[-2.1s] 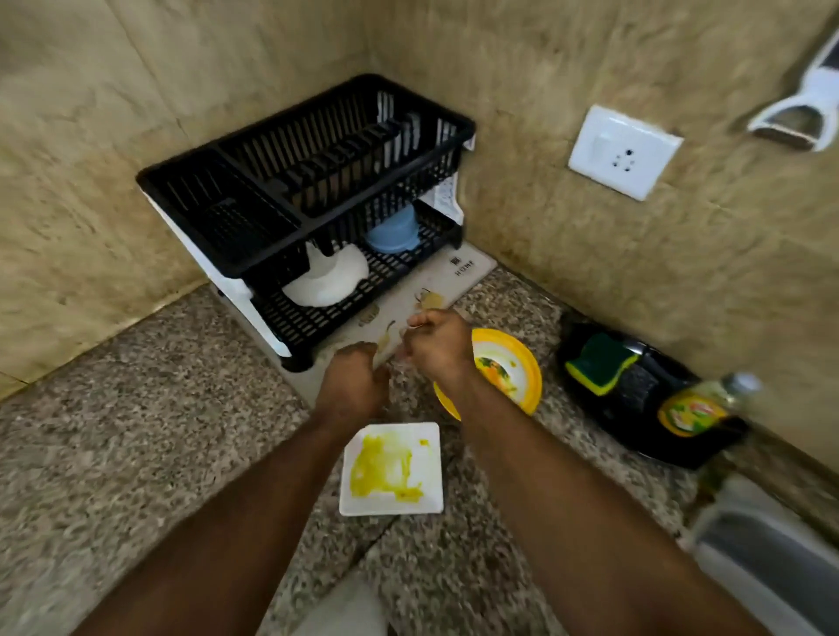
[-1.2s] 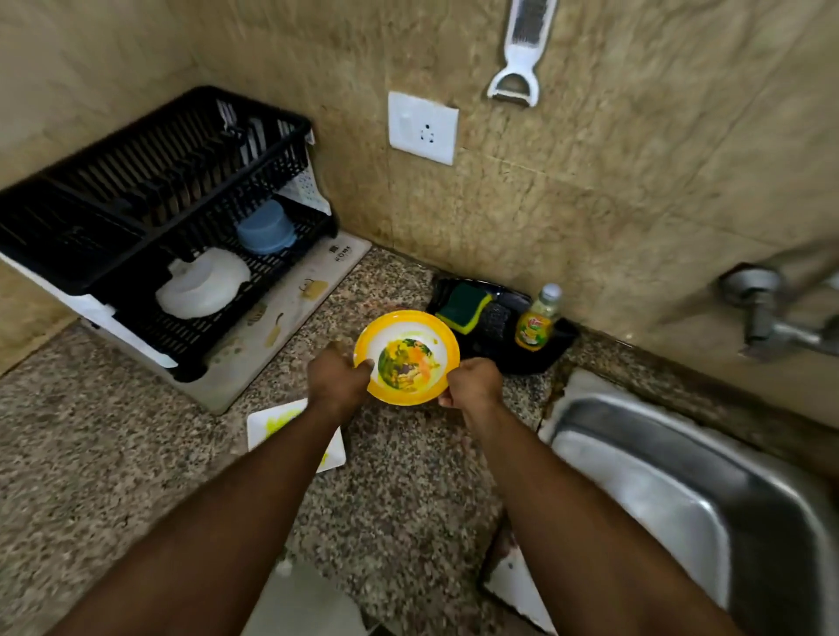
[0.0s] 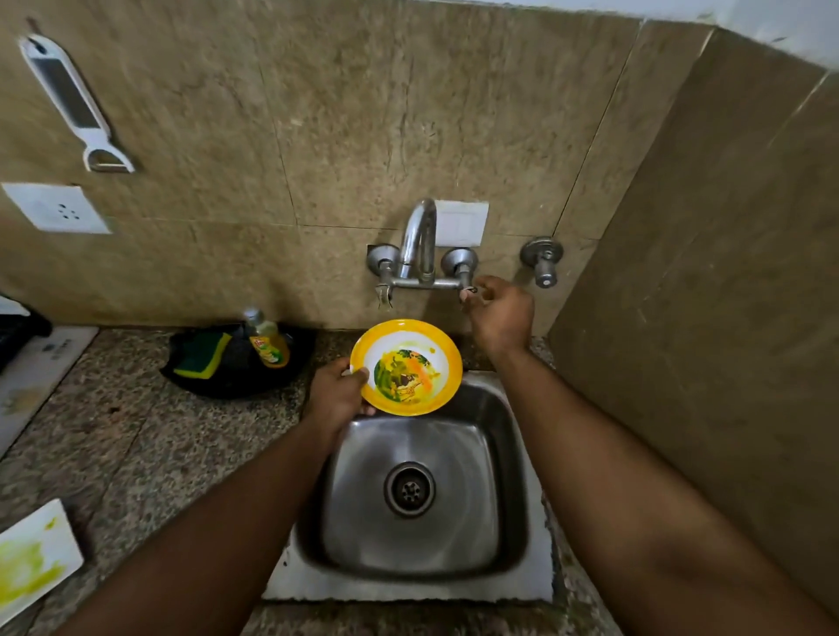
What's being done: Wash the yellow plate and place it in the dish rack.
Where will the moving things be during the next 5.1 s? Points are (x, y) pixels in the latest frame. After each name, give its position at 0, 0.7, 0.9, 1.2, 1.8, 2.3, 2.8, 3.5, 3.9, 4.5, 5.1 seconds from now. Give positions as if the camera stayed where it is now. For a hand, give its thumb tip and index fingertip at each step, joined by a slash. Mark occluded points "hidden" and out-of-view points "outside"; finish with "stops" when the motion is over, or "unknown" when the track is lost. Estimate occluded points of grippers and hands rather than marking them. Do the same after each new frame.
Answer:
yellow-rimmed plate: (406, 367) (406, 366) (404, 369) (397, 370) (368, 373) (378, 391) (388, 393) (390, 403) (398, 409) (410, 416) (401, 396)
left hand: (364, 371)/(366, 366) (363, 367)/(362, 362) (360, 369)/(361, 365) (352, 368)/(353, 362) (343, 356)/(343, 353) (347, 395)/(354, 373) (371, 400)/(372, 381) (359, 410)/(368, 397) (369, 409)/(376, 390) (386, 391)/(385, 384) (369, 405)/(377, 387)
right hand: (463, 292)/(472, 288) (469, 295)/(465, 289) (470, 294)/(471, 287) (461, 321)/(471, 318) (407, 425)/(393, 412) (416, 453)/(399, 401) (416, 421)/(414, 390) (421, 431)/(401, 401) (419, 401)/(431, 360) (407, 393)/(433, 388) (413, 400)/(452, 367)

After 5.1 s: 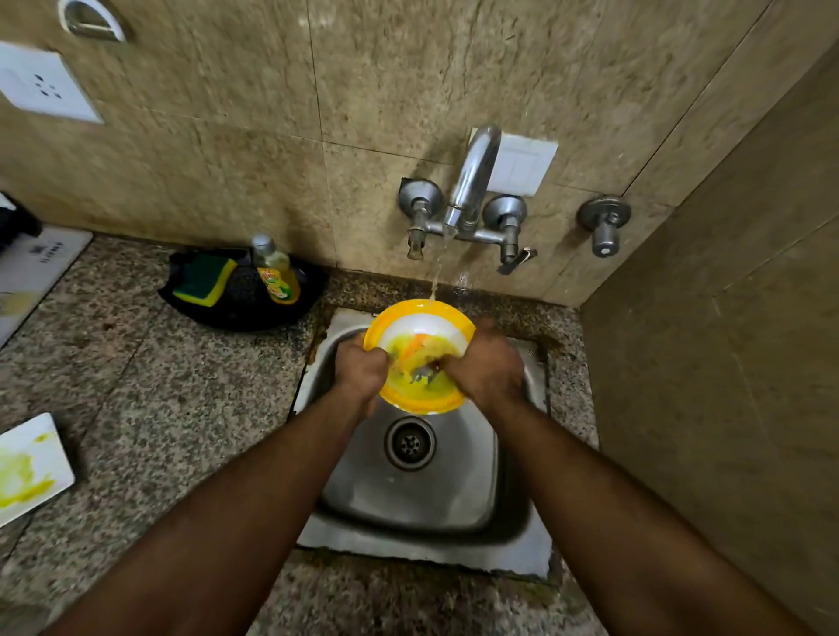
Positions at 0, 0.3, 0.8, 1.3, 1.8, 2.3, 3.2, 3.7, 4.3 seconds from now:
yellow-rimmed plate: (419, 357) (422, 358) (417, 355) (419, 357) (441, 356) (420, 359) (420, 357) (411, 364) (404, 387)
left hand: (384, 362)/(395, 344) (386, 362)/(397, 345) (385, 326)/(388, 338) (382, 319)/(390, 343) (396, 321)/(402, 352) (391, 308)/(383, 339) (381, 319)/(388, 336) (386, 359)/(383, 331) (373, 373)/(381, 356)
right hand: (433, 362)/(479, 332) (404, 364)/(479, 320) (408, 390)/(404, 362) (398, 403)/(415, 364) (423, 420)/(423, 361) (462, 413)/(444, 386) (412, 408)/(421, 357) (382, 398)/(382, 377) (432, 371)/(431, 378)

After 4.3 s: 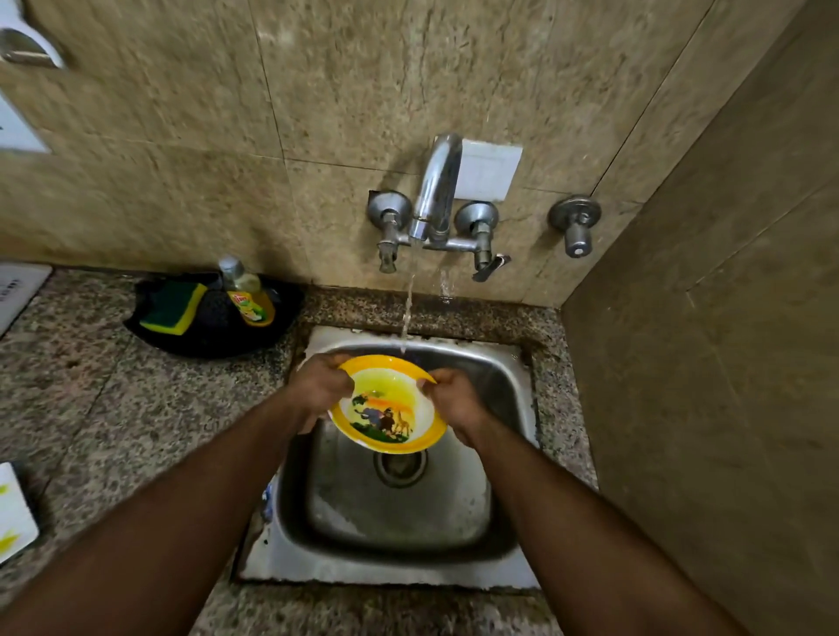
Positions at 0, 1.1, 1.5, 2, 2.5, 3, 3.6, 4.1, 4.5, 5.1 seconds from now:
yellow-rimmed plate: (387, 404) (387, 361) (399, 381) (409, 384) (420, 393) (428, 377) (448, 357) (414, 351) (402, 367) (418, 358)
left hand: (353, 392)/(361, 373) (360, 350)/(356, 346) (382, 352)/(374, 358) (384, 356)/(383, 358) (414, 338)/(381, 361) (386, 349)/(394, 344) (402, 338)/(406, 340) (384, 352)/(375, 333) (367, 349)/(367, 339) (399, 328)/(410, 337)
right hand: (415, 385)/(415, 392) (427, 339)/(417, 343) (423, 336)/(421, 345) (433, 335)/(435, 354) (429, 339)/(448, 369) (465, 333)/(466, 359) (499, 342)/(494, 349) (437, 366)/(441, 350) (433, 391)/(429, 387) (420, 398)/(427, 350)

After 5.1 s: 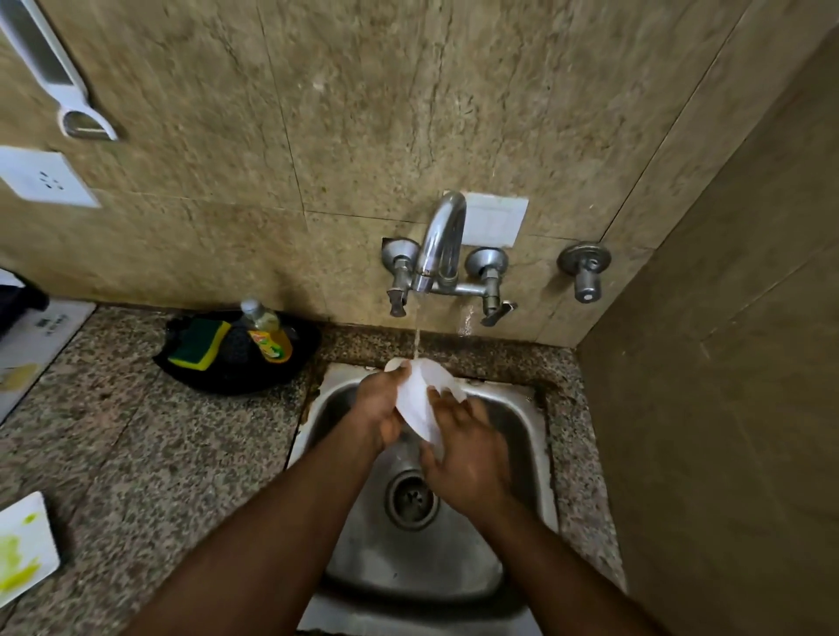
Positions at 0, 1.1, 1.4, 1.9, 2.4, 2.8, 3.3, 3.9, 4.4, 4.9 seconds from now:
yellow-rimmed plate: (426, 400) (418, 394) (413, 415) (408, 408) (412, 418) (405, 426) (403, 391) (400, 389) (411, 394) (399, 396)
left hand: (408, 369)/(420, 378) (393, 355)/(408, 362) (412, 353)/(419, 367) (394, 367)/(405, 370) (400, 361)/(407, 385) (411, 358)/(403, 387) (396, 349)/(390, 359) (402, 341)/(389, 361) (366, 350)/(373, 373) (361, 359)/(370, 376)
right hand: (427, 443)/(435, 392) (437, 348)/(436, 367) (423, 352)/(413, 349) (436, 356)/(430, 370) (422, 353)/(424, 367) (415, 362)/(411, 367) (415, 338)/(416, 353) (422, 339)/(423, 362) (389, 373)/(397, 343) (415, 372)/(437, 346)

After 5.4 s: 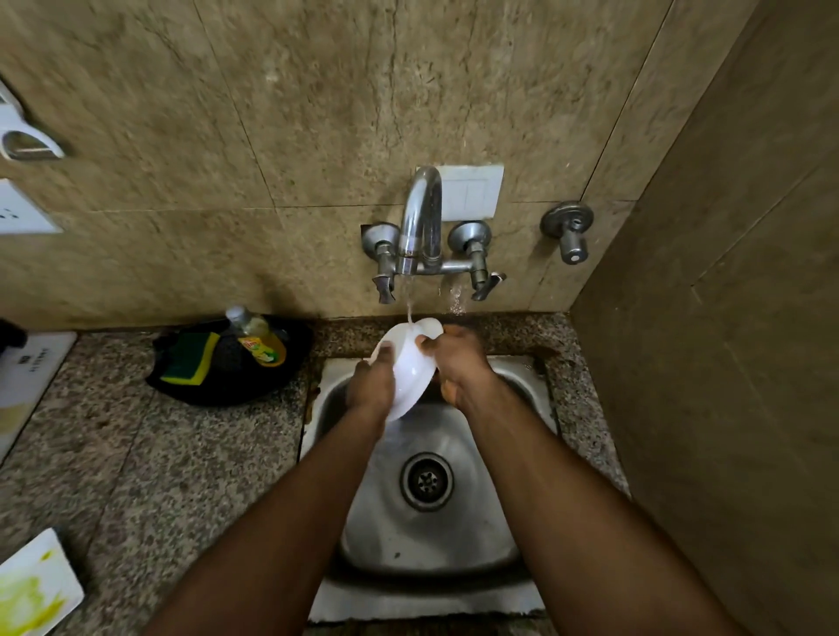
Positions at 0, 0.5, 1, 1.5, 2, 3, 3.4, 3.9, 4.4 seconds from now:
yellow-rimmed plate: (406, 367) (411, 384) (424, 354) (449, 352) (431, 370) (409, 347) (409, 350) (414, 357) (410, 383)
left hand: (385, 340)/(385, 363) (425, 340)/(439, 327) (425, 333)/(418, 327) (405, 331)/(399, 314) (386, 344)/(396, 351) (368, 341)/(373, 329) (367, 344)/(370, 334) (377, 351)/(378, 338) (387, 357)/(394, 338)
right hand: (416, 343)/(423, 333) (433, 348)/(420, 345) (452, 341)/(440, 335) (466, 374)/(465, 363) (469, 361)/(461, 352) (472, 332)/(475, 319) (506, 265)/(499, 284) (477, 305)/(506, 251) (456, 387)/(450, 382)

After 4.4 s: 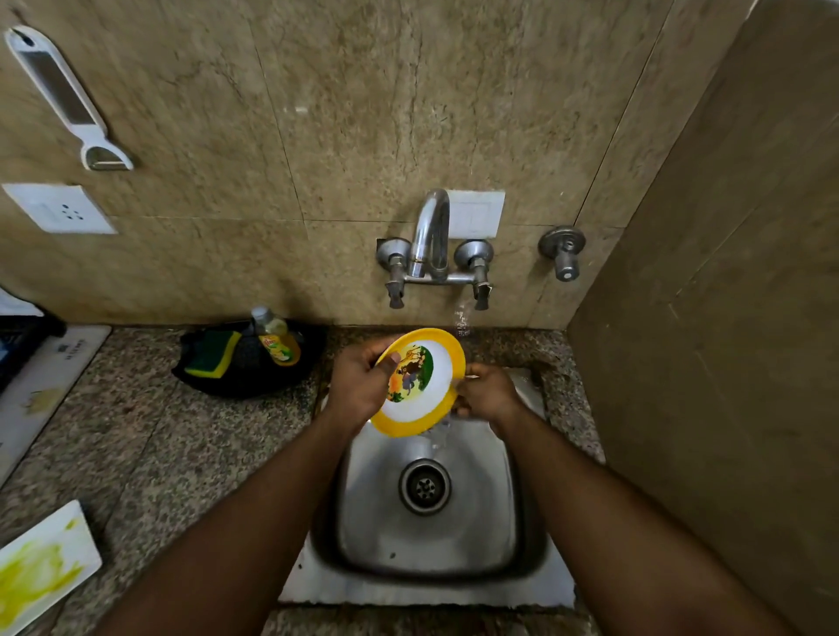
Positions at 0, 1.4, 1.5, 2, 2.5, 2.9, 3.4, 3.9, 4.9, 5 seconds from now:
yellow-rimmed plate: (414, 382) (425, 333) (424, 324) (417, 335) (421, 372) (417, 391) (351, 413) (5, 419) outside outside
left hand: (395, 354)/(402, 339) (390, 351)/(385, 352) (392, 349)/(387, 345) (390, 358)/(385, 355) (384, 400)/(381, 397) (388, 423)/(382, 418) (298, 433)/(296, 445) outside outside outside
right hand: (456, 390)/(450, 385) (489, 312)/(473, 289) (487, 305)/(468, 277) (476, 317)/(456, 284) (457, 347)/(461, 339) (457, 379)/(458, 382) (378, 402)/(387, 414) (39, 396)/(15, 362) outside outside

